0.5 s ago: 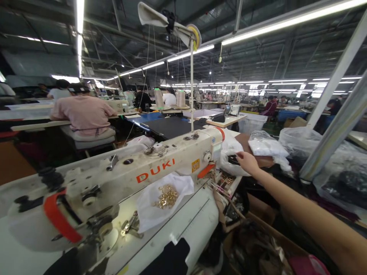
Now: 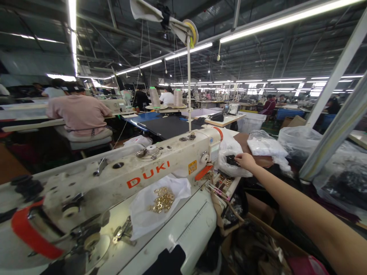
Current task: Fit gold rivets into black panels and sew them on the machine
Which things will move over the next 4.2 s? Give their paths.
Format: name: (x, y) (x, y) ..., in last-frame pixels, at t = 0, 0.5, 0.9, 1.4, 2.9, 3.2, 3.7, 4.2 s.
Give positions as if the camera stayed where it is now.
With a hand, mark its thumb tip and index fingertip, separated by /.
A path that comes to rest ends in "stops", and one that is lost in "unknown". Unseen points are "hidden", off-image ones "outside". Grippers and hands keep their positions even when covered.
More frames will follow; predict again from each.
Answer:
small black fabric strip: (235, 159) (192, 207) outside outside outside outside stops
right hand: (232, 154)/(232, 154) (195, 213)/(193, 211) outside outside (156, 211)/(157, 209) (152, 213)/(153, 214) (155, 211)/(155, 214) (155, 214)/(152, 216)

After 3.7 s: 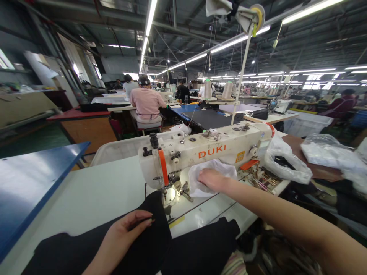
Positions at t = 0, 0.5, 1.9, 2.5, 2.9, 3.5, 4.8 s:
small black fabric strip: (153, 218) (153, 218) (149, 219) (147, 220) (146, 218) (146, 223) (147, 218)
left hand: (152, 221)/(151, 217) (153, 221)/(152, 217) (148, 220)/(149, 219) (149, 222)/(145, 218) (142, 215)/(150, 215) (148, 227)/(144, 228) (149, 223)/(147, 222)
right hand: (203, 181)/(202, 184) (203, 183)/(200, 184) (153, 215)/(155, 215) (148, 217)/(152, 216) (149, 220)/(153, 216) (144, 231)/(148, 224) (151, 220)/(149, 224)

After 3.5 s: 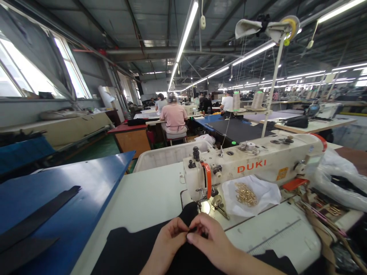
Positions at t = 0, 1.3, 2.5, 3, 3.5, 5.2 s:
large black fabric panel: (183, 261) (183, 261) (183, 261) (183, 261) (183, 261) (202, 247)
small black fabric strip: (189, 231) (189, 226) (192, 228) (194, 228) (192, 223) (195, 224)
left hand: (191, 235)/(186, 235) (192, 231)/(189, 230) (193, 232)/(193, 233) (195, 231)/(194, 236) (187, 225)/(190, 221) (196, 228)/(196, 226)
right hand: (188, 239)/(190, 232) (192, 229)/(191, 232) (195, 231)/(194, 230) stops

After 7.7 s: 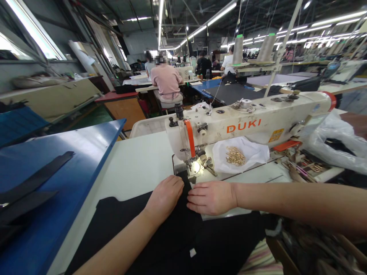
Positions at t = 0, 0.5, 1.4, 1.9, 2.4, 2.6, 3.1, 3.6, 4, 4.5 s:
large black fabric panel: (175, 241) (175, 237) (176, 237) (175, 238) (176, 240) (177, 241) (179, 232) (180, 220) stops
left hand: (182, 187)/(183, 191) (184, 186)/(186, 189) (185, 183)/(188, 183) (185, 184)/(189, 183) (185, 186)/(190, 181) (184, 186)/(190, 182) (188, 182)/(193, 177) (188, 175)/(193, 171) stops
right hand: (196, 210)/(188, 207) (192, 209)/(185, 202) (192, 210)/(185, 202) (192, 207)/(186, 200) (191, 197)/(188, 190) (191, 196)/(188, 190) (193, 189)/(190, 184) (193, 182)/(190, 177) stops

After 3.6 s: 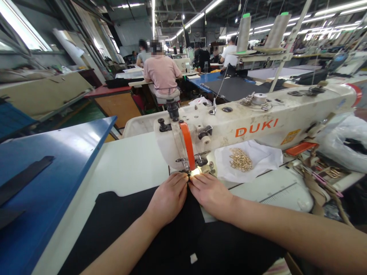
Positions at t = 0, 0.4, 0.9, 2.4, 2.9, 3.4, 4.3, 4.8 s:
large black fabric panel: (178, 243) (178, 240) (178, 240) (178, 242) (179, 240) (179, 238) stops

